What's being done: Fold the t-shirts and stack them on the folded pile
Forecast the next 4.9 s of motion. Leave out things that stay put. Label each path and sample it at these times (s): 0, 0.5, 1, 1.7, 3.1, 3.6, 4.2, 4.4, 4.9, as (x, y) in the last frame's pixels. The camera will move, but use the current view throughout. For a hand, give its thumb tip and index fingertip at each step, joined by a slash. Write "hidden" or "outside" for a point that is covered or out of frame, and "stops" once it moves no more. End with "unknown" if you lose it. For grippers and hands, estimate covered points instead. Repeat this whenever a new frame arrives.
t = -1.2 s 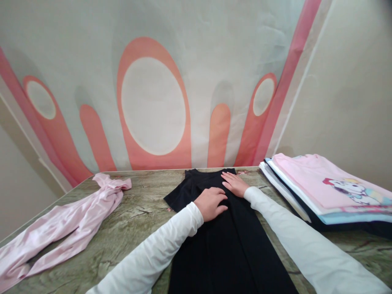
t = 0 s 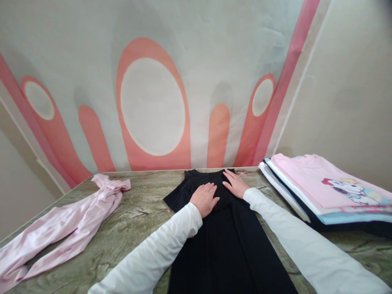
left hand: (219, 198)/(218, 188) (219, 204)/(210, 190) (217, 206)/(208, 192) (179, 193)/(174, 187) (193, 184)/(194, 177) (196, 183)/(193, 175) (204, 189)/(203, 179) (204, 189)/(205, 180) (212, 211)/(207, 202)
right hand: (223, 183)/(223, 173) (219, 190)/(217, 179) (223, 183)/(223, 175) (212, 197)/(208, 184) (222, 184)/(222, 177) (226, 186)/(223, 180) (217, 214)/(211, 204) (219, 220)/(211, 205) (231, 192)/(227, 188)

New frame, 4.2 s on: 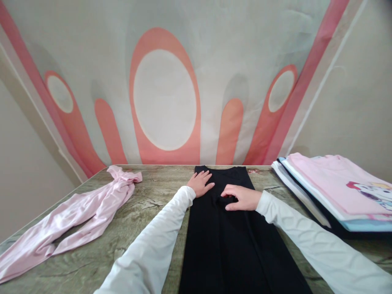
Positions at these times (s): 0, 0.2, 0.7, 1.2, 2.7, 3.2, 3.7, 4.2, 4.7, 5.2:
left hand: (213, 184)/(213, 175) (213, 184)/(214, 176) (222, 206)/(217, 198) (218, 206)/(218, 202) (219, 234)/(219, 208) (213, 226)/(220, 209) (208, 216)/(211, 199) (205, 220)/(207, 203) (197, 180)/(194, 173) (196, 172)/(198, 169)
right hand: (228, 210)/(221, 200) (230, 215)/(221, 201) (243, 189)/(238, 185) (236, 181)/(239, 182) (233, 188)/(229, 186) (238, 182)/(238, 178) (240, 182)/(240, 177) (244, 186)/(243, 179) (246, 183)/(249, 178) (240, 172)/(239, 171)

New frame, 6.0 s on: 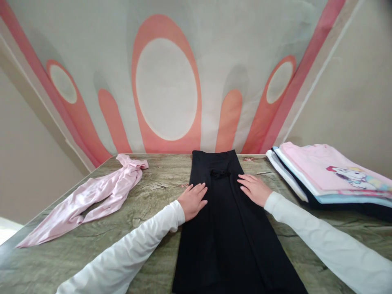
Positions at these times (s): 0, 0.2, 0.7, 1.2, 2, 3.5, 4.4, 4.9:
black t-shirt with colorful print: (225, 203) (224, 206) (225, 209) (224, 208) (225, 206) (225, 210) (228, 235) (218, 182)
left hand: (206, 202)/(209, 190) (209, 220)/(212, 203) (210, 224)/(214, 206) (210, 214)/(211, 198) (205, 213)/(206, 194) (180, 257)/(203, 242) (195, 278)/(216, 268) (194, 160)/(200, 163)
right hand: (242, 188)/(237, 182) (242, 210)/(234, 198) (224, 257)/(216, 254) (220, 270)/(222, 273) (242, 200)/(238, 186) (279, 248)/(260, 244) (280, 254)/(273, 261) (237, 165)/(233, 167)

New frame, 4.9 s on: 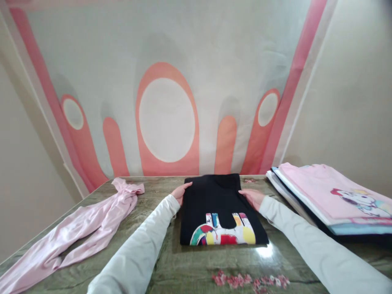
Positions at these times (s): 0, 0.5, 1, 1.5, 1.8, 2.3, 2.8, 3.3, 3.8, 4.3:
black t-shirt with colorful print: (219, 208) (219, 210) (218, 209) (219, 210) (220, 209) (219, 208) (213, 198) (212, 196) stops
left hand: (193, 184)/(200, 187) (195, 187)/(197, 185) (196, 188)/(192, 178) (194, 190)/(191, 177) (228, 225)/(230, 206) (232, 247)/(241, 222) (199, 206)/(209, 199) (225, 230)/(224, 210) (224, 234)/(223, 213) (215, 239)/(221, 236)
right hand: (238, 189)/(235, 190) (235, 189)/(234, 188) (239, 185)/(236, 183) (239, 186)/(240, 183) (239, 186)/(240, 182) (239, 186)/(237, 178) (239, 189)/(238, 185) (242, 187)/(243, 185) stops

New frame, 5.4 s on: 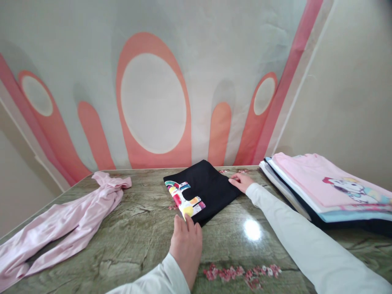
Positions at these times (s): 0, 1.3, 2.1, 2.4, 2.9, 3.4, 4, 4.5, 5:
black t-shirt with colorful print: (200, 189) (207, 201) (214, 194) (217, 196) (217, 205) (219, 206) (219, 205) (219, 205) (215, 205)
left hand: (194, 233)/(195, 225) (214, 232)/(216, 211) (193, 210)/(192, 202) (198, 234)/(200, 222) (210, 278)/(224, 263) (182, 196)/(182, 189) (181, 185)/(185, 176) (180, 191)/(187, 182) (211, 222)/(213, 200)
right hand: (230, 180)/(232, 180) (232, 177)/(237, 181) (241, 176)/(239, 171) (233, 183)/(231, 176) (226, 187)/(225, 179) (229, 186)/(228, 178) (229, 186)/(228, 178) (229, 186)/(227, 178) (217, 194)/(211, 185)

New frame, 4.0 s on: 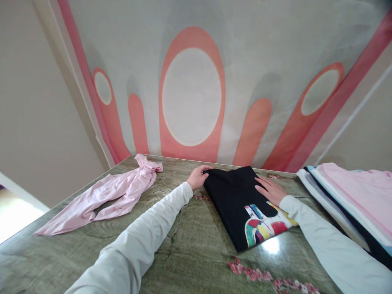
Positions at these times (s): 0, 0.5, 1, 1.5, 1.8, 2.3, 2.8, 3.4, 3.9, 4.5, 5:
black t-shirt with colorful print: (244, 203) (245, 204) (242, 202) (242, 201) (242, 201) (244, 199) (244, 199) (246, 202) (243, 198) (249, 193) (248, 192)
left hand: (208, 176)/(213, 169) (207, 182)/(214, 174) (238, 217)/(242, 197) (247, 231)/(257, 216) (261, 262)/(267, 230) (244, 247)/(259, 234) (260, 252)/(265, 224) (213, 186)/(214, 176) (249, 247)/(262, 226) (227, 213)/(238, 206) (226, 208)/(233, 201)
right hand: (257, 187)/(255, 179) (257, 187)/(255, 179) (245, 192)/(239, 182) (257, 182)/(255, 174) (252, 185)/(249, 176) (255, 184)/(251, 175) (257, 181)/(256, 174) (249, 203)/(243, 189) (266, 204)/(257, 194) (265, 230)/(254, 214) (265, 225)/(253, 213)

